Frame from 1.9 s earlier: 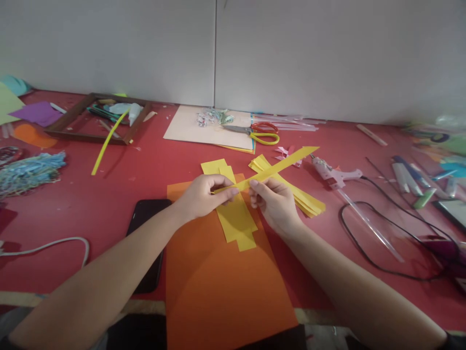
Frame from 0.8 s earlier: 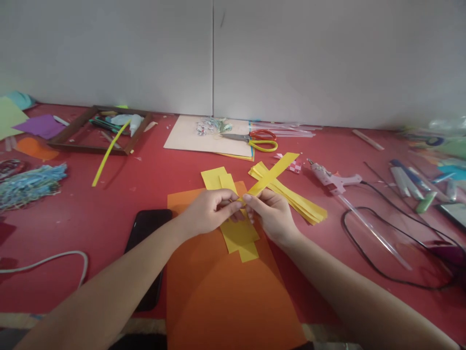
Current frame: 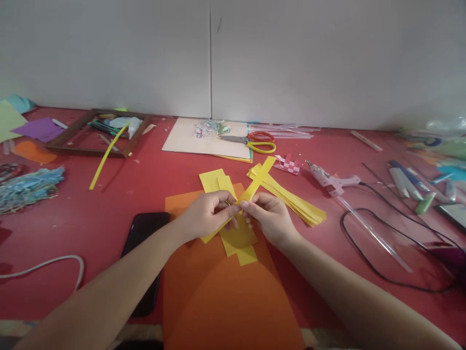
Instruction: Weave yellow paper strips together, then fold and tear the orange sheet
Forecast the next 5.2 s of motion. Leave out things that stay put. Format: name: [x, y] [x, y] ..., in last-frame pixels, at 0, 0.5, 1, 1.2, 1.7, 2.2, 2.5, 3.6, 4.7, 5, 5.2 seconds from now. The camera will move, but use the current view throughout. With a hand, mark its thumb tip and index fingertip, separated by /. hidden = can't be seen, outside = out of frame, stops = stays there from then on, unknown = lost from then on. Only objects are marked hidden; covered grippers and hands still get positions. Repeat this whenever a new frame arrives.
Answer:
long yellow paper strip: [242, 201] [240, 204] [239, 206] [240, 203] [240, 210] [241, 212] [239, 213] [240, 205] [241, 223] [266, 256] [263, 263]
left hand: [245, 210]/[235, 214] [245, 214]/[233, 216] [241, 210]/[234, 207] [240, 208]/[232, 201] [240, 215]/[249, 210] [238, 218]/[251, 206] [236, 224]/[252, 199] [245, 219]/[247, 183] [244, 247]/[247, 189] [248, 226]/[249, 218] [242, 208]/[235, 212]
right hand: [242, 201]/[248, 210] [249, 193]/[253, 200] [251, 191]/[255, 197] [242, 199]/[244, 206] [254, 188]/[258, 200] [257, 186]/[262, 202] [260, 184]/[263, 196] [238, 205]/[244, 214] [266, 179]/[270, 185] [249, 195]/[253, 193] [236, 208]/[245, 200]

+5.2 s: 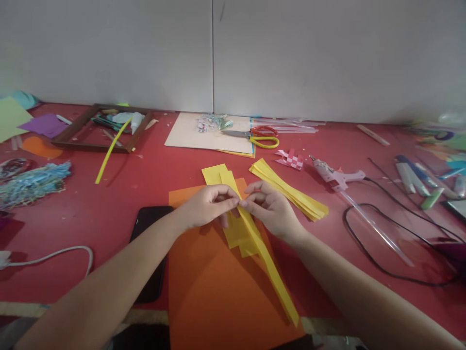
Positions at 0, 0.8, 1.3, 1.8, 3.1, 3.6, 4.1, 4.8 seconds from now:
long yellow paper strip: [265, 255] [270, 261] [271, 258] [265, 239] [240, 207] [220, 182] [218, 184] [269, 241]
left hand: [244, 201]/[238, 206] [242, 211]/[238, 214] [245, 211]/[237, 210] [239, 192]/[234, 197] [247, 199]/[237, 195] [223, 168]/[213, 176] [218, 168]/[205, 176] [240, 195]/[233, 199]
right hand: [239, 202]/[247, 195] [242, 207]/[244, 210] [243, 205]/[246, 208] [247, 204]/[249, 206] [245, 206]/[248, 208] [247, 207]/[249, 207] [256, 198]/[257, 201] [250, 205]/[254, 213]

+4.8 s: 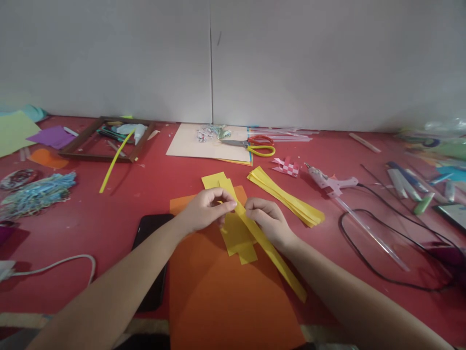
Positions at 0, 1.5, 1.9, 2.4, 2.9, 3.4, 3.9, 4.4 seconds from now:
long yellow paper strip: [267, 247] [266, 251] [245, 216] [235, 203] [228, 201] [200, 178] [235, 241] [259, 260]
left hand: [238, 203]/[232, 206] [239, 204]/[234, 209] [218, 180]/[214, 185] [226, 183]/[221, 185] [241, 201]/[230, 202] [207, 167]/[199, 181] [250, 239]/[240, 232] [243, 211]/[233, 205]
right hand: [248, 212]/[252, 220] [242, 208]/[244, 211] [243, 209]/[245, 211] [243, 209]/[245, 211] [240, 209]/[243, 211] [244, 209]/[246, 210] [246, 201]/[246, 210] [232, 215]/[248, 229]

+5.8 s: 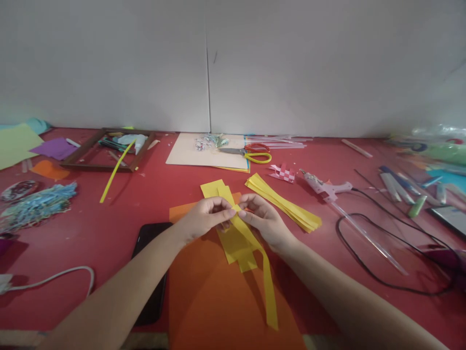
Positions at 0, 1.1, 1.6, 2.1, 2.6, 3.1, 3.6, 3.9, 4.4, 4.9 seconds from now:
long yellow paper strip: [264, 255] [246, 270] [243, 274] [242, 275] [244, 266] [241, 271] [239, 272] [240, 268] [234, 262] [234, 260]
left hand: [238, 209]/[231, 213] [239, 214]/[233, 219] [234, 215]/[233, 221] [235, 213]/[233, 220] [233, 206]/[230, 213] [234, 208]/[230, 216] [234, 209]/[231, 216] [235, 208]/[232, 215] [235, 211]/[222, 219] [236, 210]/[222, 218]
right hand: [239, 211]/[240, 202] [237, 210]/[237, 212] [236, 213]/[240, 218] [238, 214]/[241, 219] [239, 213]/[245, 220] [237, 214]/[241, 217] [237, 213]/[244, 221] stops

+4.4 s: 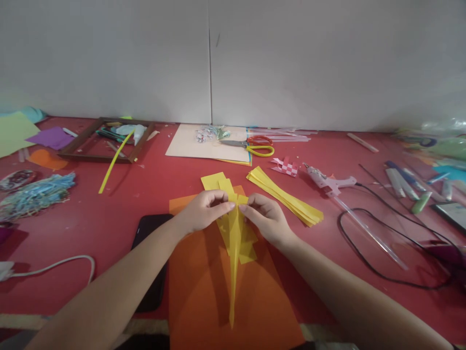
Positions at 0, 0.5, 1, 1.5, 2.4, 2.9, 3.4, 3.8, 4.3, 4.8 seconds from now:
long yellow paper strip: [234, 254] [234, 252] [236, 247] [236, 251] [238, 237] [259, 239] [240, 236] [242, 233] [237, 227] [237, 222]
left hand: [236, 204]/[222, 211] [237, 202]/[222, 211] [238, 209]/[223, 213] [237, 205]/[222, 210] [237, 205]/[219, 212] [243, 212]/[230, 219] [239, 209]/[219, 215] [240, 206]/[226, 215] [237, 205]/[228, 212] [236, 203]/[228, 208]

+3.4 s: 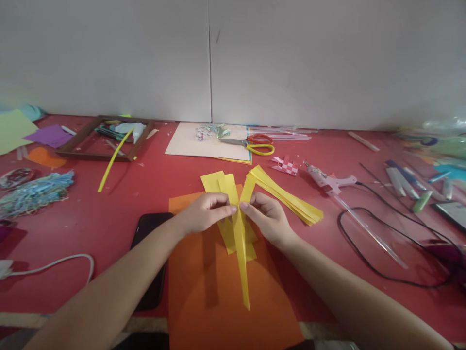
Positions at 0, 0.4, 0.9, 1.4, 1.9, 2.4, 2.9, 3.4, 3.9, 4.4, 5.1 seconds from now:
long yellow paper strip: [240, 235] [242, 232] [236, 225] [237, 221] [239, 220] [239, 217] [240, 215] [239, 212] stops
left hand: [239, 207]/[218, 213] [239, 205]/[225, 214] [237, 204]/[228, 210] [236, 201]/[227, 207] [241, 208]/[243, 210] [238, 206]/[234, 213] [241, 209]/[234, 214] [236, 204]/[229, 212] [244, 219]/[237, 224] [238, 213]/[237, 219] [242, 210]/[231, 219]

